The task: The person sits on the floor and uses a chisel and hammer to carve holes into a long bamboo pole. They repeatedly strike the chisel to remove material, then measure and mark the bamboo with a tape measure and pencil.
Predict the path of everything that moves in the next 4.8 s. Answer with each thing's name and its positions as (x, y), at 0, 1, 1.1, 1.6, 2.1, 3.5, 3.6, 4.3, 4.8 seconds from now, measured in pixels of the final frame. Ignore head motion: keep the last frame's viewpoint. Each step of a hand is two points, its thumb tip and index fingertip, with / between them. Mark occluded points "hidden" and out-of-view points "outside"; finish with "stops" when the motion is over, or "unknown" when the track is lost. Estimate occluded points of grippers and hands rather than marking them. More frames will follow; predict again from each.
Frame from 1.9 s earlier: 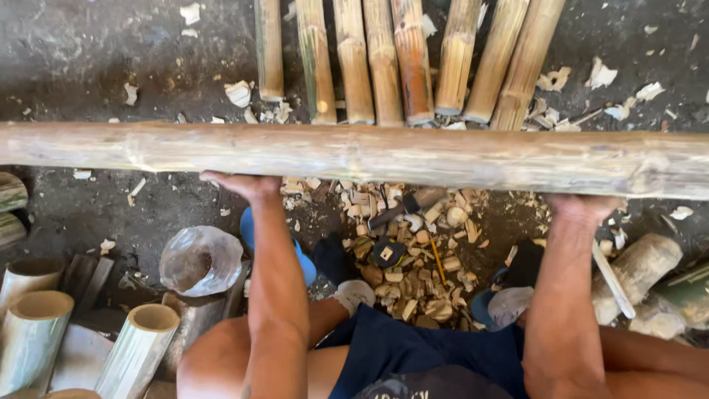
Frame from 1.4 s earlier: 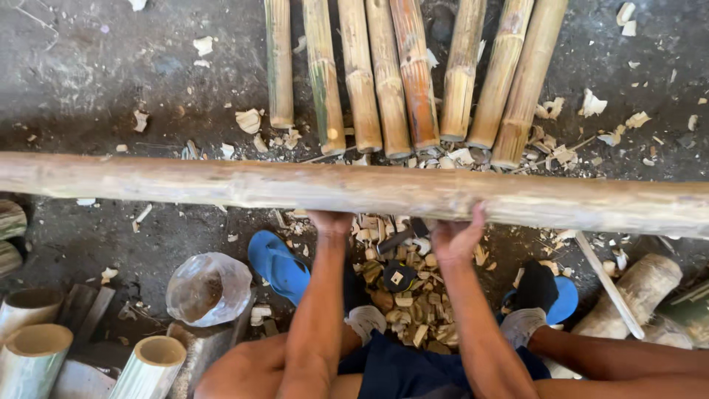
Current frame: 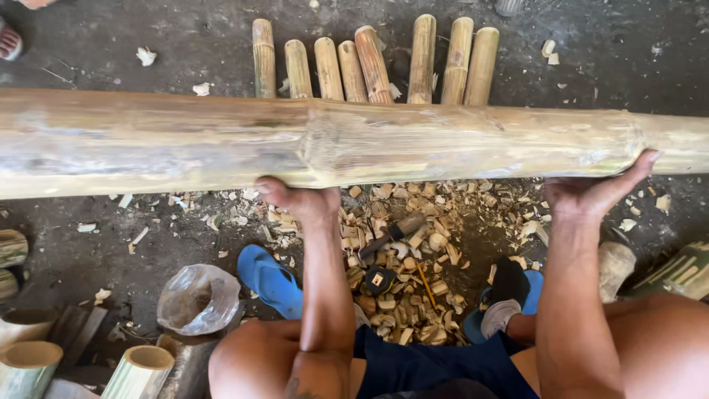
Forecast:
long bamboo pole with carved holes: (366, 142) (364, 137) (364, 141) (344, 138) (333, 133) (334, 134) (327, 117) (338, 169) (355, 139)
left hand: (266, 191)/(272, 134) (267, 159)/(272, 118) (261, 153)/(265, 109) (258, 187)/(264, 137) (263, 177)/(270, 125) (255, 157)/(277, 116) (257, 153)/(272, 125) (302, 159)/(320, 141) (317, 153)/(339, 120)
right hand: (660, 161)/(618, 130) (589, 164)/(555, 152) (571, 168)/(538, 150) (660, 151)/(631, 116) (660, 149)/(635, 107) (628, 176)/(602, 140) (661, 161)/(627, 128) (648, 180)/(636, 138) (666, 152)/(625, 130)

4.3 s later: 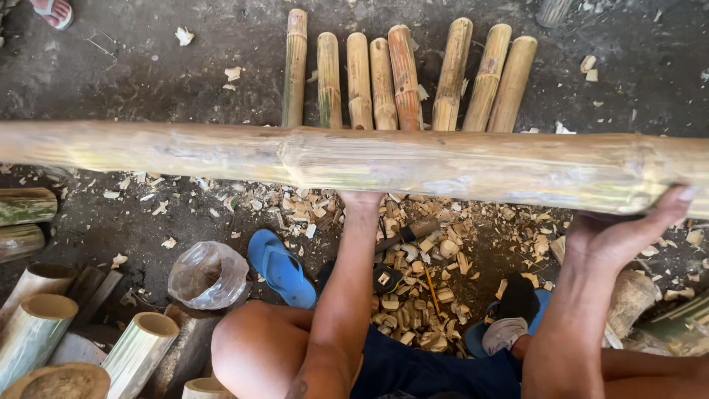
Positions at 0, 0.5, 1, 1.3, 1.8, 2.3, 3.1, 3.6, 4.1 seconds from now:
long bamboo pole with carved holes: (360, 161) (380, 133) (376, 158) (378, 176) (372, 174) (358, 140) (379, 157) (366, 192) (370, 175)
left hand: (324, 149)/(345, 132) (339, 144)/(365, 114) (317, 160)/(333, 140) (330, 172)/(350, 155) (352, 161)/(374, 149) (315, 145)/(349, 116) (345, 157)/(373, 134) (338, 195)/(336, 192) (420, 204)/(422, 197)
right hand: (685, 207)/(676, 162) (708, 180)/(665, 154) (672, 202)/(637, 154) (647, 223)/(628, 199) (652, 233)/(629, 192) outside/(690, 153) (682, 204)/(672, 174) (483, 216)/(488, 216) (415, 229)/(415, 219)

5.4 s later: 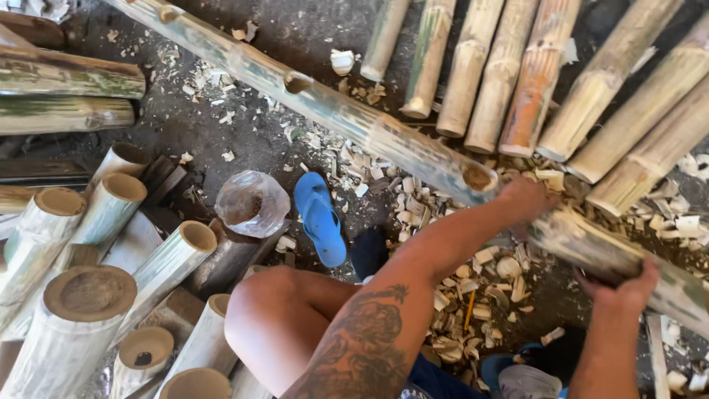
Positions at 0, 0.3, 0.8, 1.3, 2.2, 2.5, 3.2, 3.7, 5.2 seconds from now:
long bamboo pole with carved holes: (393, 141) (388, 161) (366, 172) (374, 130) (249, 83) stops
left hand: (530, 218)/(548, 203) (521, 206)/(502, 200) (432, 160)/(409, 151) (504, 199)/(519, 174) (540, 197)/(546, 171) (541, 199)/(535, 198) outside unknown
right hand: (650, 257)/(626, 242) (659, 274)/(640, 267) (494, 230)/(484, 225) (581, 217)/(587, 206) (413, 203)/(424, 183) (461, 187)/(463, 187) outside unknown

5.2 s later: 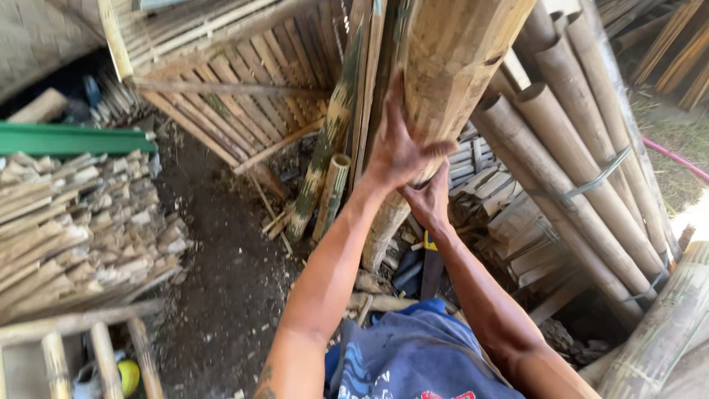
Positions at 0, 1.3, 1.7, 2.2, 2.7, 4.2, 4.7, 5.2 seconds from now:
long plain bamboo pole: (443, 94) (543, 233) (561, 254) (594, 362) outside outside outside outside
left hand: (453, 159)/(395, 74) (486, 288)/(501, 201) (459, 286)/(512, 217) (411, 336)/(515, 295) outside outside outside outside
right hand: (395, 183)/(437, 153) (488, 302)/(550, 255) (479, 309)/(530, 276) (459, 335)/(470, 335) outside outside outside outside

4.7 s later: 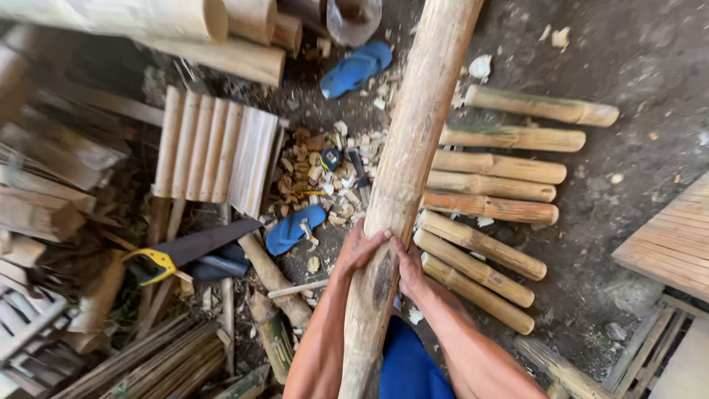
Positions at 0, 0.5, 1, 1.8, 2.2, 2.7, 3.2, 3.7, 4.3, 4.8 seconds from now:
long plain bamboo pole: (399, 188) (393, 195) (383, 197) (375, 191) (375, 191) (375, 191) (378, 207) (395, 215) (396, 209) (395, 207)
left hand: (389, 236)/(373, 218) (382, 216)/(367, 205) (376, 242)/(360, 226) (487, 148)/(482, 135) (436, 136)/(446, 131) (405, 225)/(416, 221) (374, 229)/(396, 233) (386, 220)/(408, 241) (374, 220)/(406, 237) (384, 216)/(410, 231)
right hand: (394, 241)/(391, 229) (386, 217)/(384, 212) (381, 223)/(382, 215) (541, 156)/(528, 154) (436, 141)/(447, 139) (390, 225)/(390, 223) (383, 240)/(377, 229) (379, 224)/(374, 223) (371, 241)/(405, 243) (371, 227)/(402, 237)

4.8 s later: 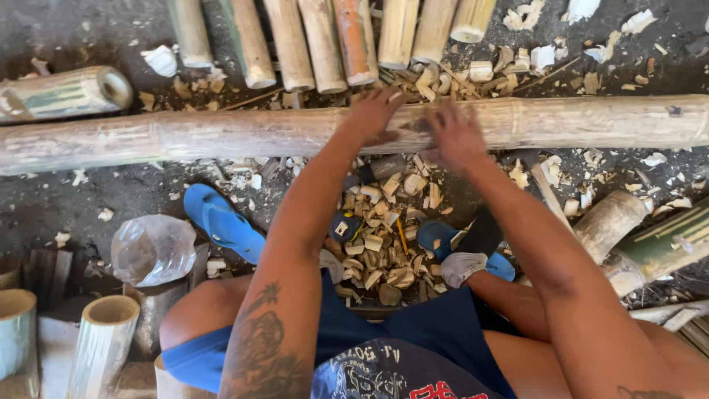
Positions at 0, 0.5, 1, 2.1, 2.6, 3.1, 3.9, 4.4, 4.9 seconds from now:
black and yellow tape measure: (346, 227) (353, 209) (388, 176) (366, 167) (387, 135) (509, 172) (567, 176) (406, 150) outside
yellow pencil: (402, 234) (402, 234) (402, 234) (463, 158) (656, 130) outside outside (490, 30) outside
left hand: (397, 141)/(411, 93) (349, 219)/(367, 180) (407, 190)/(416, 167) (395, 151)/(392, 157) (430, 134)/(422, 127) (577, 150)/(553, 164) (661, 137)/(616, 150) (463, 91)/(431, 109) outside
right hand: (421, 156)/(421, 103) (354, 231)/(361, 197) (407, 175)/(410, 164) (446, 163)/(438, 164) (671, 123)/(657, 132) outside/(688, 144) outside (477, 78)/(479, 72) outside/(3, 95)

